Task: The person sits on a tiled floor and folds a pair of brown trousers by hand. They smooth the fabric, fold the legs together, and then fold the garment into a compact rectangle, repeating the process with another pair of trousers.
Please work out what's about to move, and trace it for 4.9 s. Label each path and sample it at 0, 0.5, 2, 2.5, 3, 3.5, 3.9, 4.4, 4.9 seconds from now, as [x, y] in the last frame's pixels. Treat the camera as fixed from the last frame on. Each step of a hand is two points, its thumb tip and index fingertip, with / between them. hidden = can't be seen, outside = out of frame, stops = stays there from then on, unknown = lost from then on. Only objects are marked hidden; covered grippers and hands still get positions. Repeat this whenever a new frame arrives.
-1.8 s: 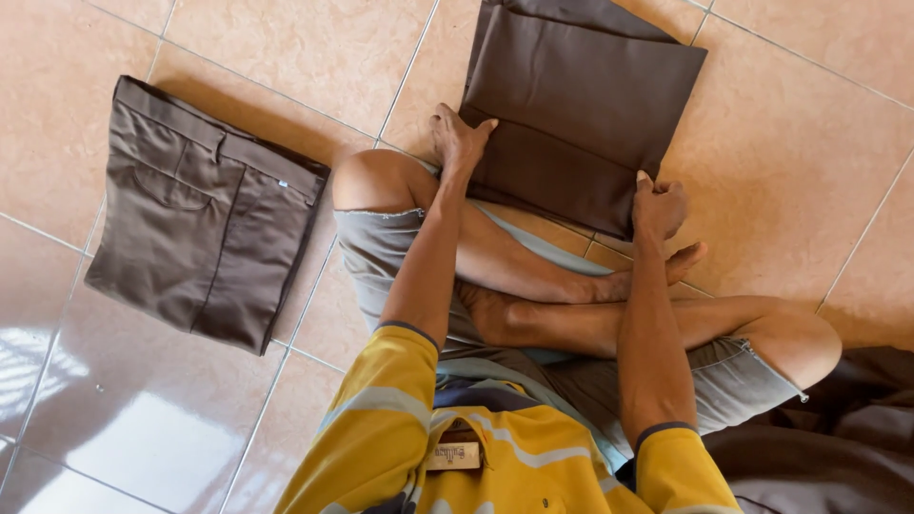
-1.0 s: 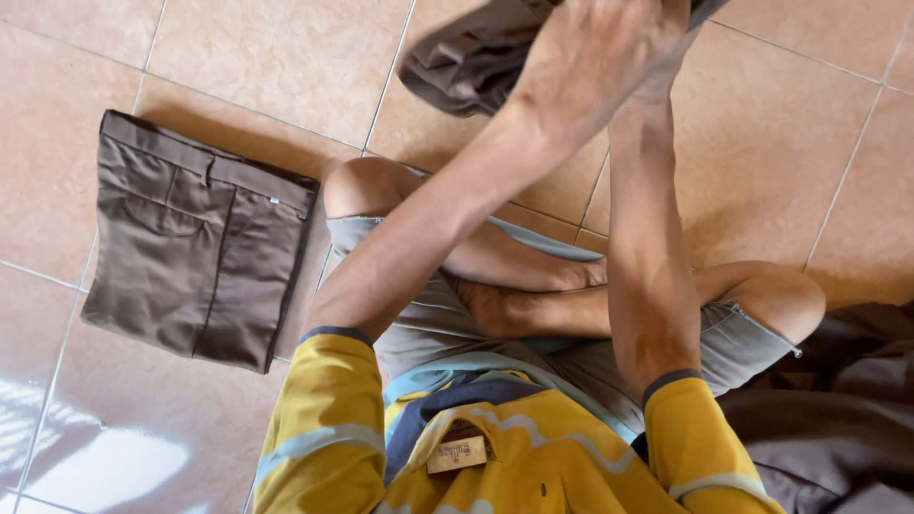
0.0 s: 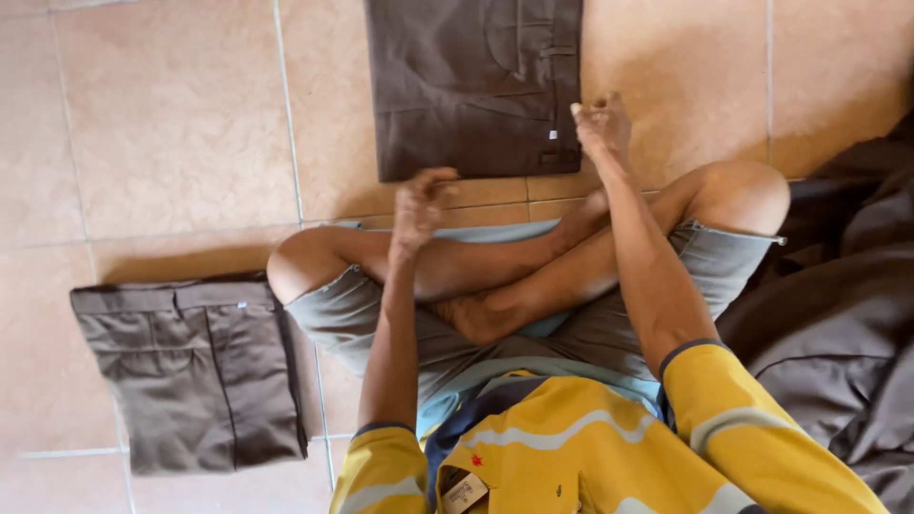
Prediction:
brown trousers: [478, 74] [480, 77] [459, 86] [459, 86] [428, 98] [438, 107] stops
left hand: [449, 183]/[451, 171] [393, 163]/[385, 162] [378, 107]/[350, 79] [392, 167]/[356, 138] [420, 165]/[360, 131] [428, 166]/[363, 131] stops
right hand: [569, 105]/[590, 107] [577, 126]/[592, 123] [453, 228]/[447, 210] [467, 220]/[462, 211] [517, 123]/[542, 126] [464, 134]/[486, 86] [513, 115]/[538, 104] [506, 125]/[529, 92] [517, 124]/[547, 110]

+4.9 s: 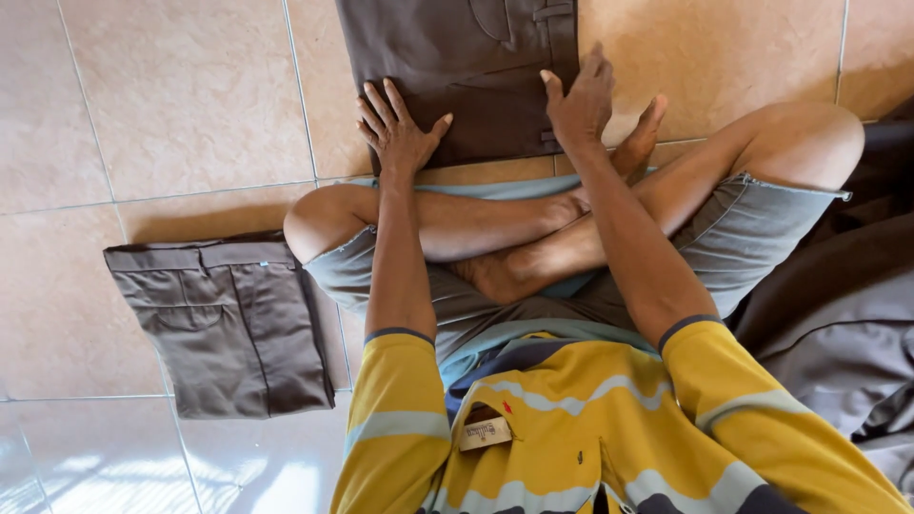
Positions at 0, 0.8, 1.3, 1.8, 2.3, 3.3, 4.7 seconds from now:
brown trousers: [460, 54] [460, 54] [460, 54] [477, 54] [476, 67] [446, 52] [216, 347]
left hand: [453, 118]/[383, 83] [440, 108]/[373, 83] [407, 82]/[350, 67] [408, 91]/[352, 89] [405, 89]/[371, 98] [340, 102]/[332, 71] [239, 403]/[251, 406]
right hand: [548, 71]/[581, 54] [530, 72]/[561, 25] [549, 39]/[595, 8] [549, 36]/[588, 39] [551, 42]/[597, 22] outside [253, 262]/[237, 251]

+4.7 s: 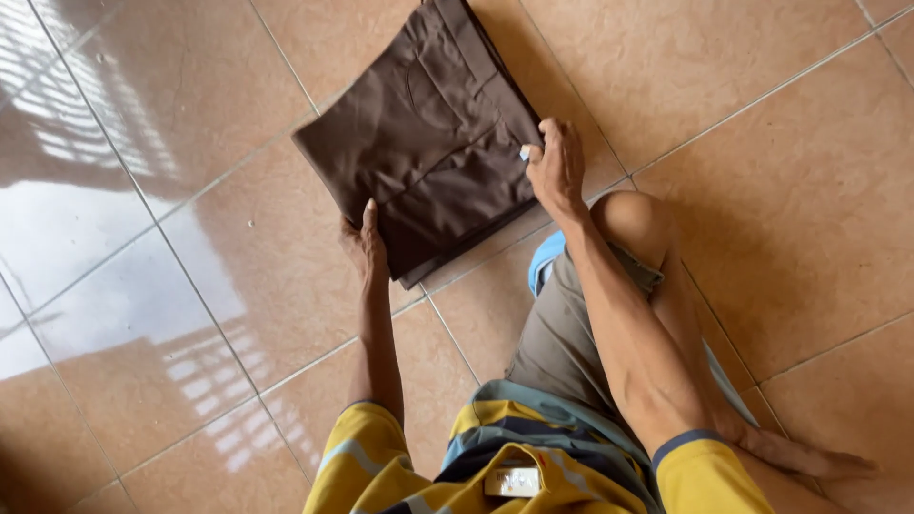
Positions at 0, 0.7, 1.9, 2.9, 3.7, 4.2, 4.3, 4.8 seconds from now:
brown trousers: [426, 143] [452, 131] stops
left hand: [371, 189]/[364, 197] [443, 161]/[374, 149] outside outside outside outside outside outside
right hand: [533, 143]/[543, 125] [603, 111]/[661, 73] outside outside outside outside outside outside

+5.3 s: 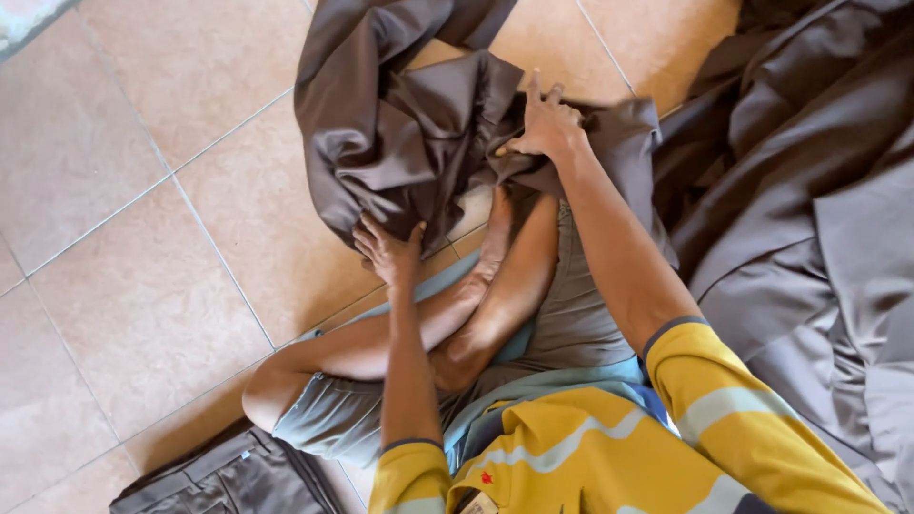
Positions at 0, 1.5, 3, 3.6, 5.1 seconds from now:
brown trousers: [428, 128] [266, 210] [332, 218] [355, 205] [352, 232]
left hand: [417, 221]/[359, 216] [319, 92]/[311, 29] [256, 228]/[253, 220] [380, 239]/[358, 223] [352, 240]/[352, 250]
right hand: [503, 153]/[535, 72] [329, 336]/[341, 312] [404, 146]/[411, 164] [383, 232]/[372, 177] [434, 198]/[440, 189]

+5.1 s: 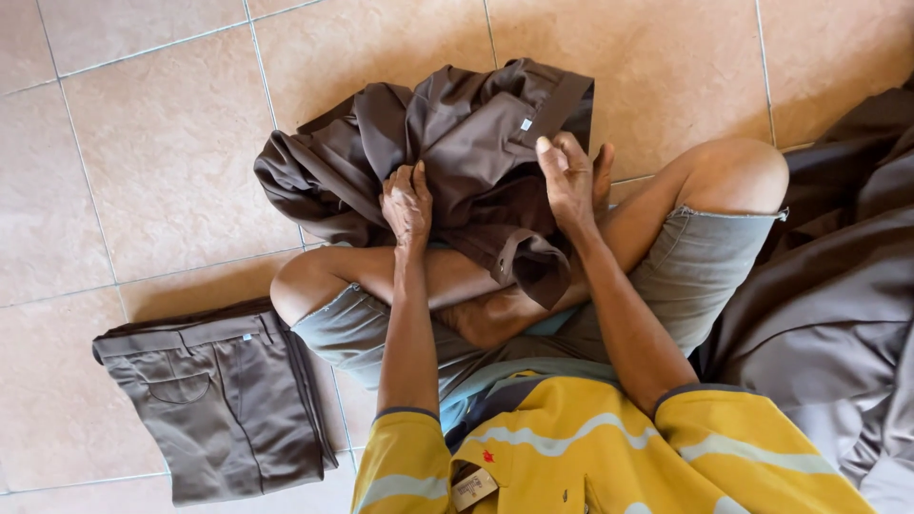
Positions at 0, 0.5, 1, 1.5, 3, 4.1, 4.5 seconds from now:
brown trousers: [436, 157] [435, 164] [436, 164] [428, 168] [445, 162] [436, 159] [496, 86]
left hand: [422, 166]/[417, 176] [441, 191]/[418, 183] [548, 228]/[547, 186] [496, 163]/[495, 149] [542, 209]/[555, 187] [555, 109]/[584, 68] [305, 26]/[294, 19]
right hand: [531, 153]/[539, 146] [563, 194]/[566, 181] [569, 225]/[552, 219] [566, 189]/[579, 160] [569, 246]/[568, 222] [395, 221]/[385, 191] [560, 92]/[556, 78]

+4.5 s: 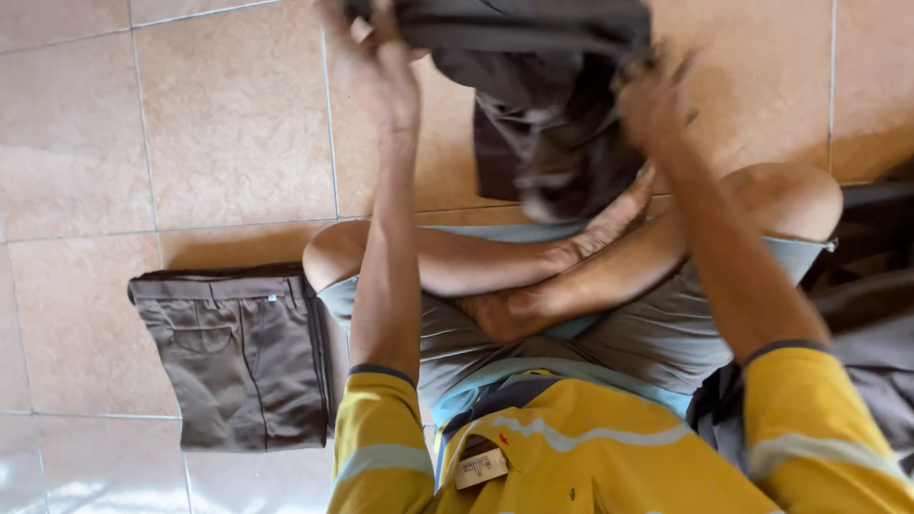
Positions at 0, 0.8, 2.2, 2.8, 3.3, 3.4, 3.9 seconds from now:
brown trousers: [550, 86] [549, 99] [582, 65] [558, 109] [532, 111] [532, 112] [523, 115]
left hand: [378, 3]/outside [324, 167]/[315, 177] [325, 51]/[308, 36] [336, 163]/[331, 171] [335, 162]/[331, 168] [334, 162]/[330, 167] [329, 171]/[329, 168]
right hand: [611, 100]/[609, 86] [714, 116]/[724, 109] [622, 128]/[633, 105] [644, 92]/[652, 96] [655, 124]/[655, 96] [655, 122]/[657, 88] [645, 124]/[658, 78]

